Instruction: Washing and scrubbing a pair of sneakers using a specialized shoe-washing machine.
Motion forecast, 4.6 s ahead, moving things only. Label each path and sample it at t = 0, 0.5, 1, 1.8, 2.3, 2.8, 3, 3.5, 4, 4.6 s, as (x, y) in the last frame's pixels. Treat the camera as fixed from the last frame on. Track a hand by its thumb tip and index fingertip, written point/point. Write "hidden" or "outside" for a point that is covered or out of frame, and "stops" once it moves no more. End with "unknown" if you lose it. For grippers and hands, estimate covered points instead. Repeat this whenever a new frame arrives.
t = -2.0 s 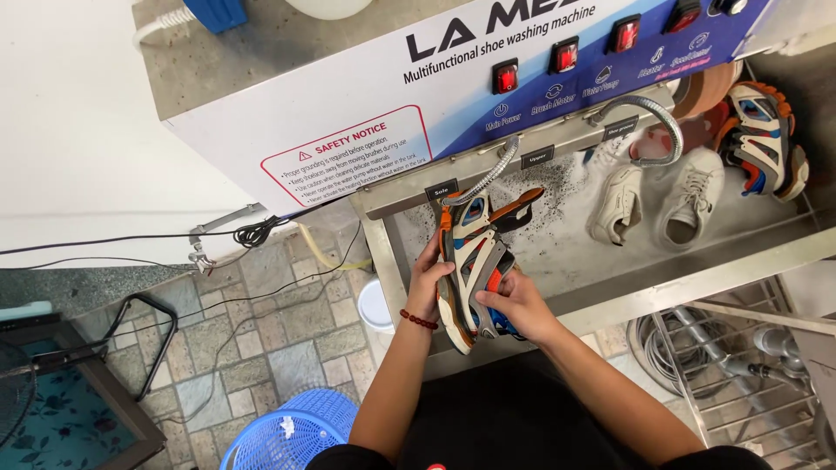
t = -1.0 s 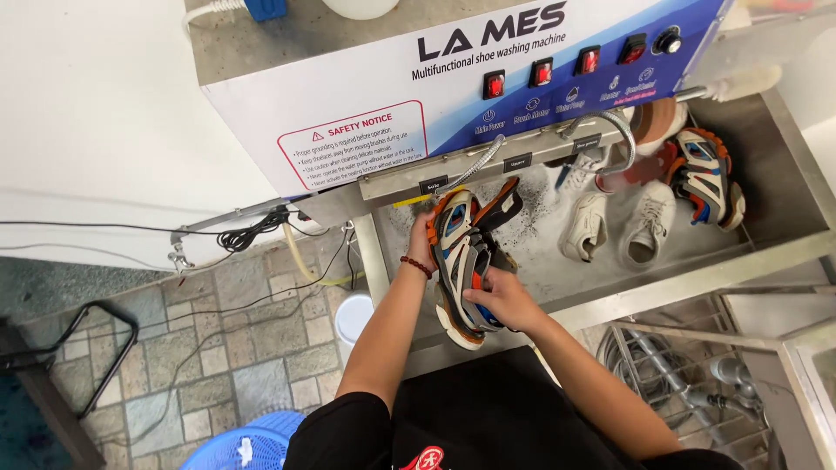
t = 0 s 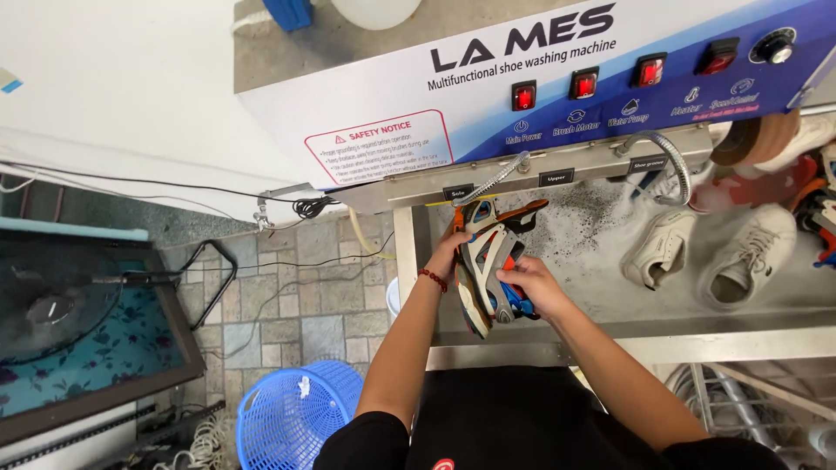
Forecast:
orange, white and blue chunky sneaker: (487, 268) (475, 250) (470, 244) (475, 229) (484, 229) (501, 221) (499, 221) (508, 220) (514, 225) (529, 227)
left hand: (470, 237)/(474, 218) (466, 210)/(473, 205) (449, 211)/(467, 204) (456, 231)/(452, 208) (455, 220)/(455, 209) (452, 218)/(461, 214) (459, 222)/(462, 211) (456, 224)/(458, 216) (473, 213)/(479, 216) (477, 249)/(480, 224)
right hand: (499, 273)/(490, 266) (485, 247)/(480, 241) (481, 246)/(481, 225) (485, 220)/(484, 206) (482, 229)/(482, 210) (470, 233)/(472, 227) (475, 226)/(476, 223) (471, 225)/(475, 223) (488, 223)/(493, 221) (485, 255)/(493, 249)

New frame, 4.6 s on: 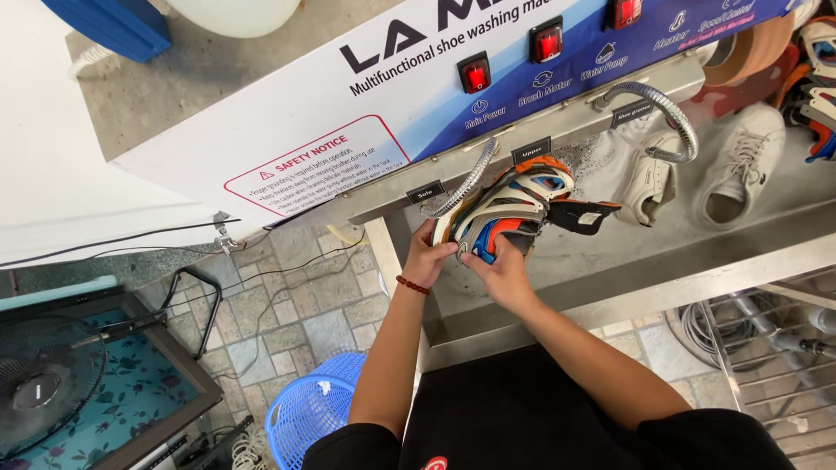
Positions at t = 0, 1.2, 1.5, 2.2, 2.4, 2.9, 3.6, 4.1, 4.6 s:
orange, white and blue chunky sneaker: (507, 211) (481, 220) (461, 232) (464, 232) (465, 237) (460, 241) (466, 250) (473, 255) (466, 265)
left hand: (456, 247)/(452, 217) (434, 226)/(434, 209) (410, 210)/(427, 204) (415, 203)/(426, 202) (417, 201)/(427, 198) (419, 196)/(429, 196) (416, 213)/(417, 204) (435, 214)/(429, 198) (444, 209)/(443, 206)
right hand: (466, 256)/(473, 246) (453, 230)/(456, 219) (455, 214)/(455, 209) (464, 206)/(469, 201) (467, 209)/(472, 206) (469, 226)/(469, 219) (468, 197)/(469, 192) (453, 241)/(451, 222) (459, 200)/(459, 194)

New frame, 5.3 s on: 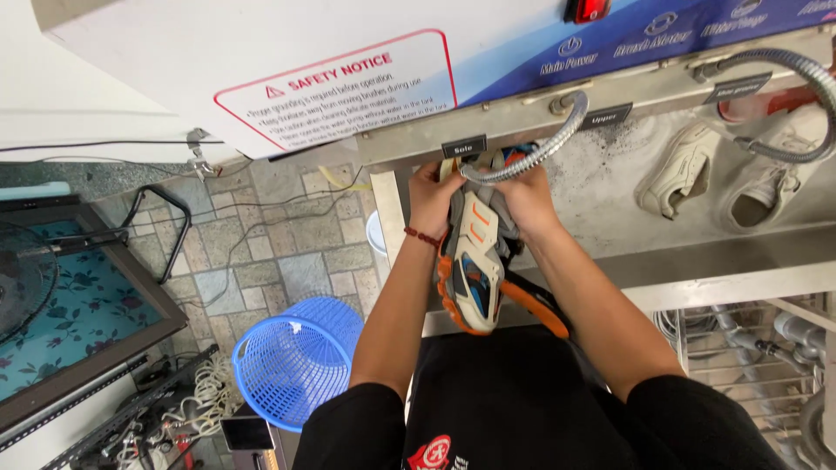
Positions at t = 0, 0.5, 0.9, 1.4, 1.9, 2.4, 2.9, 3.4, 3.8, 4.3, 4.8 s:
orange, white and blue chunky sneaker: (478, 242) (483, 245) (486, 249) (484, 224) (485, 222) (479, 218) (473, 212) (462, 228) (445, 207) (455, 229) (459, 248)
left hand: (463, 172)/(461, 160) (473, 173)/(471, 161) (475, 179)/(472, 164) (466, 173)/(466, 147) (479, 171)/(481, 159) (465, 174)/(466, 164) (457, 167)/(464, 170) (449, 192)/(460, 181) (425, 168)/(432, 168) (428, 211)/(450, 160) (437, 251)/(431, 195)
right hand: (486, 177)/(484, 166) (499, 180)/(494, 171) (504, 184)/(500, 171) (495, 182)/(490, 179) (508, 147)/(505, 148) (519, 148)/(510, 149) (518, 150)/(508, 150) (517, 176)/(508, 158) (496, 149)/(487, 148) (499, 180)/(482, 183) (476, 204)/(465, 201)

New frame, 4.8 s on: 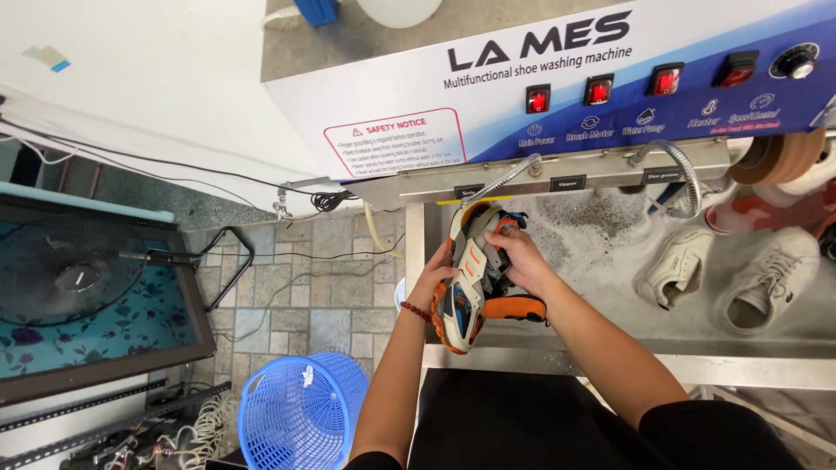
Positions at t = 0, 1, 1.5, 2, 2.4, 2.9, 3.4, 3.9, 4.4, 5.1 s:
orange, white and blue chunky sneaker: (473, 272) (474, 269) (510, 265) (515, 252) (555, 243) (599, 252) (588, 261) (551, 270) (597, 259) (521, 265)
left hand: (456, 272)/(458, 233) (467, 217)/(472, 207) (462, 286)/(461, 275) (443, 302)/(444, 292) (435, 297)/(438, 285) (531, 261)/(540, 247) (524, 251)/(522, 244) (514, 243)/(508, 243) (507, 270)/(498, 256) (478, 241)/(491, 240)
right hand: (488, 234)/(481, 232) (484, 241)/(484, 239) (518, 242)/(529, 248) (485, 255)/(494, 244) (538, 250)/(549, 241) (590, 268)/(608, 272) (574, 279)/(583, 273) (534, 284)/(526, 273) (566, 265)/(561, 260) (509, 263)/(527, 264)

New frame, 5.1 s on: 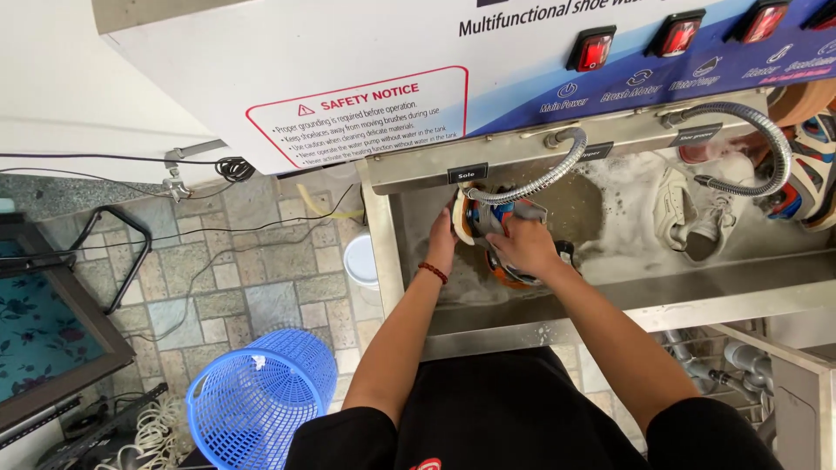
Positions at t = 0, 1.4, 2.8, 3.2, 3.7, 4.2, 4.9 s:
orange, white and blue chunky sneaker: (499, 235) (488, 245) (479, 258) (470, 260) (474, 252) (470, 238) (464, 219)
left hand: (444, 209)/(457, 203) (470, 196)/(469, 171) (460, 209)/(465, 183) (455, 202)/(458, 181) (470, 203)/(460, 167) (457, 191)/(454, 176) (410, 206)/(441, 196)
right hand: (490, 239)/(509, 237) (491, 204)/(488, 185) (485, 221)/(479, 216) (482, 213)/(475, 208) (487, 210)/(479, 206) (491, 186)/(481, 185) (505, 164)/(497, 160)

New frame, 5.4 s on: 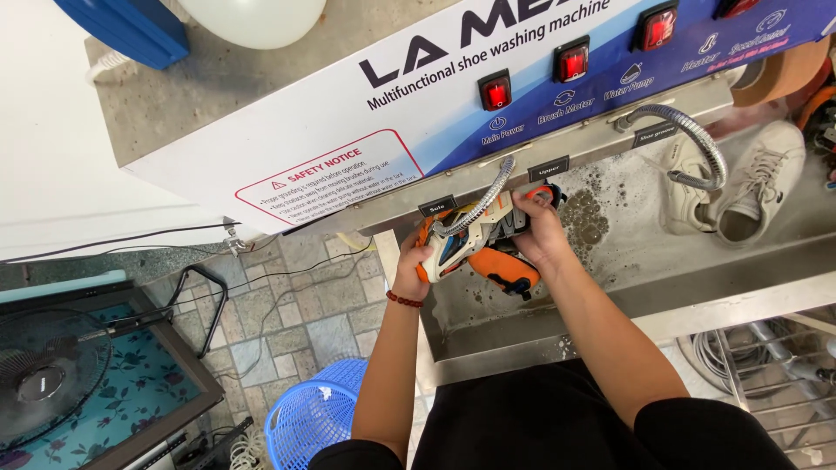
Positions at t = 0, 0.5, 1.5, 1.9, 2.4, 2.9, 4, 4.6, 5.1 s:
orange, white and blue chunky sneaker: (481, 235) (493, 223) (491, 220) (505, 237) (523, 276) (510, 293) (492, 291) (513, 238) (509, 245)
left hand: (428, 250)/(440, 214) (423, 220)/(441, 210) (406, 225)/(428, 216) (434, 247)/(445, 225) (442, 278)/(457, 259) (428, 315)/(443, 287) (409, 277)/(417, 252) (435, 221)/(440, 214) (430, 219)/(421, 200)
right hand: (516, 193)/(517, 188) (526, 188)/(525, 184) (513, 202)/(515, 201) (543, 232)/(536, 222) (557, 275)/(546, 257) (550, 292)/(536, 270) (601, 292)/(596, 263) (589, 208)/(572, 196) (587, 229)/(572, 217)

